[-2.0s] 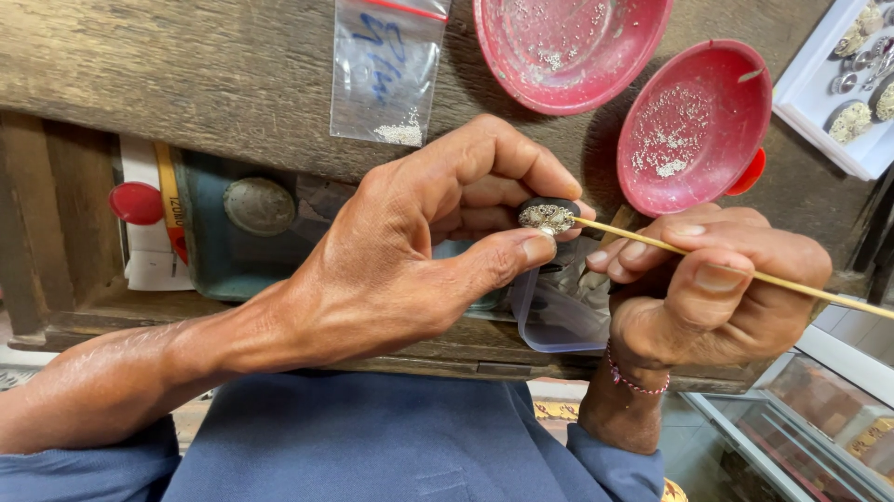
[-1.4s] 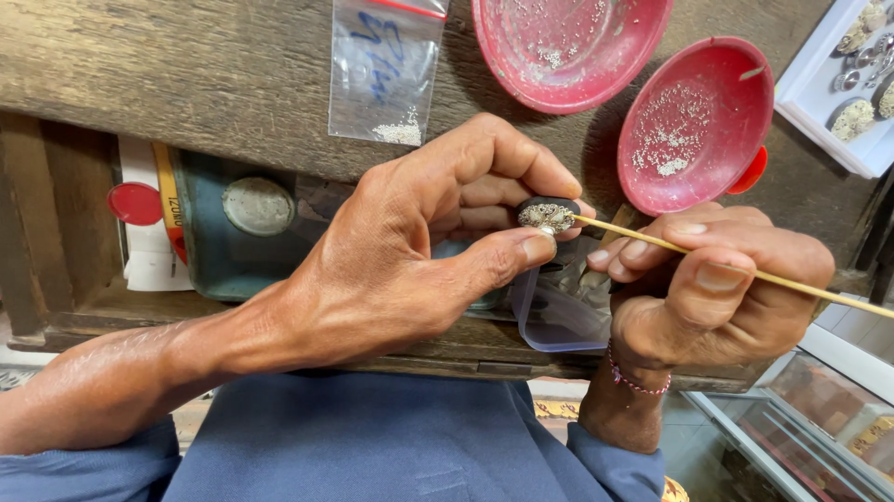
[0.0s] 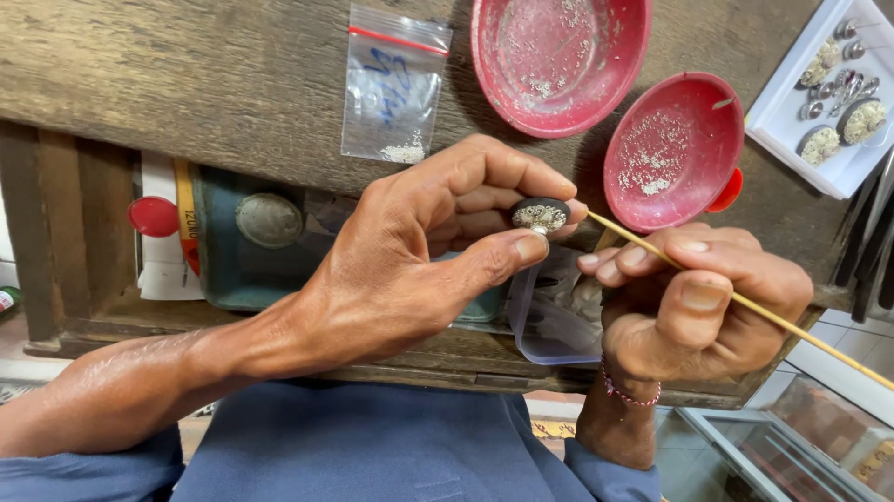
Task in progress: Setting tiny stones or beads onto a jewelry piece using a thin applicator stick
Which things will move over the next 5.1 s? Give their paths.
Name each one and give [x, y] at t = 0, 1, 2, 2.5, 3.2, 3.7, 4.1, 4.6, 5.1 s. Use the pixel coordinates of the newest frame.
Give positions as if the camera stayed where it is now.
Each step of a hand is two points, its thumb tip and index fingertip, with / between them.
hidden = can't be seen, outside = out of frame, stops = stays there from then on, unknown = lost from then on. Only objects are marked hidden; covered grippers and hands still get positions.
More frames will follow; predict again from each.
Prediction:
thin wooden applicator stick: [740, 298] [725, 309] [718, 301] [717, 302] [718, 306] [717, 307] [714, 304] [708, 296] [720, 299]
right hand: [712, 272]/[705, 254] [676, 275]/[667, 256] [675, 272]/[663, 250] [679, 273]/[669, 252] [678, 275]/[668, 255] [681, 277]/[668, 255] [678, 275]/[663, 257] [677, 271]/[657, 251] [689, 271]/[666, 254]

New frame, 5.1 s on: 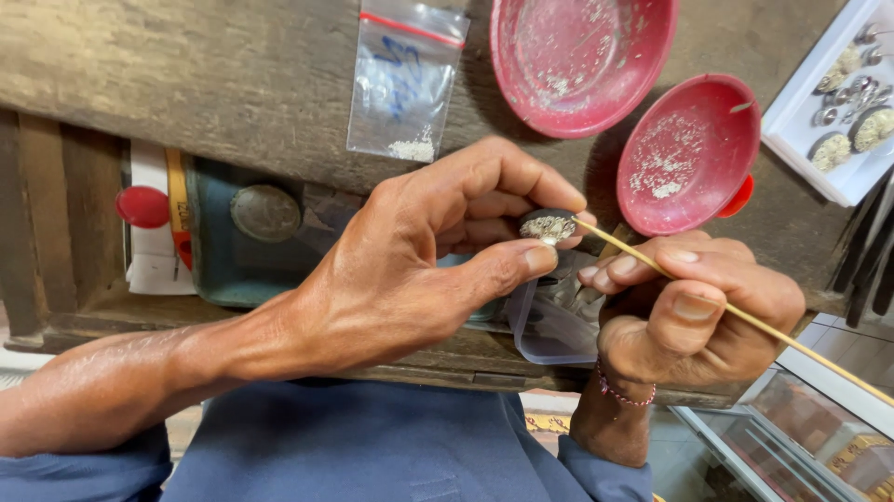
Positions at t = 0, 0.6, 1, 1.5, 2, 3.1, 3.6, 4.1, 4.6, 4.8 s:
ornate silver jewelry piece on dark oval base: [548, 226] [553, 237] [568, 252] [593, 237] [579, 227] [578, 227] [575, 227] [569, 228] [561, 227] [561, 228]
thin wooden applicator stick: [735, 310] [755, 308] [776, 308] [823, 315] [820, 289] [837, 273] [763, 245] [708, 270] [679, 283] [697, 275]
small pink dish of silver beads: [689, 155] [689, 155] [689, 155] [689, 155] [689, 155] [689, 155] [690, 155] [690, 153] [642, 163] [645, 158]
left hand: [551, 254]/[572, 210] [551, 265]/[581, 225] [568, 283]/[597, 240] [591, 264]/[619, 228] [575, 250]/[597, 215] [571, 250]/[595, 212] [570, 248]/[597, 215] [565, 249]/[593, 216] [559, 247]/[585, 209] [556, 249]/[588, 213]
right hand: [706, 280]/[679, 261] [723, 277]/[700, 256] [753, 280]/[711, 274] [789, 282]/[743, 268] [801, 254]/[771, 246] [824, 231]/[798, 225] [766, 197]/[779, 157] [679, 241]/[688, 204] [641, 283]/[641, 234] [660, 282]/[663, 232]

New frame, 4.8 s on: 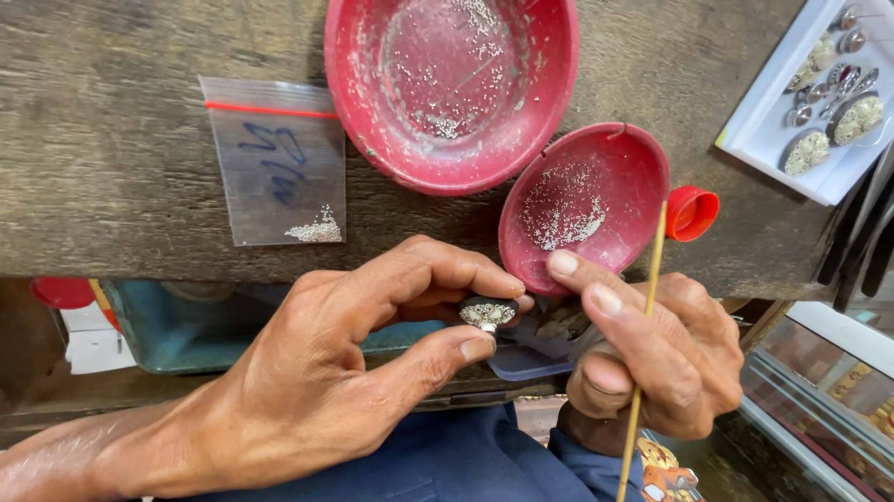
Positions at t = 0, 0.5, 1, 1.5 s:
thin wooden applicator stick: [641, 357] [731, 337] [729, 345] [711, 351]
left hand: [483, 338]/[518, 291] [483, 339]/[515, 293] [476, 345]/[510, 294] [468, 348]/[502, 291]
right hand: [600, 366]/[606, 301] [738, 343]/[741, 270] [697, 291]/[714, 260] [678, 286]/[683, 257]

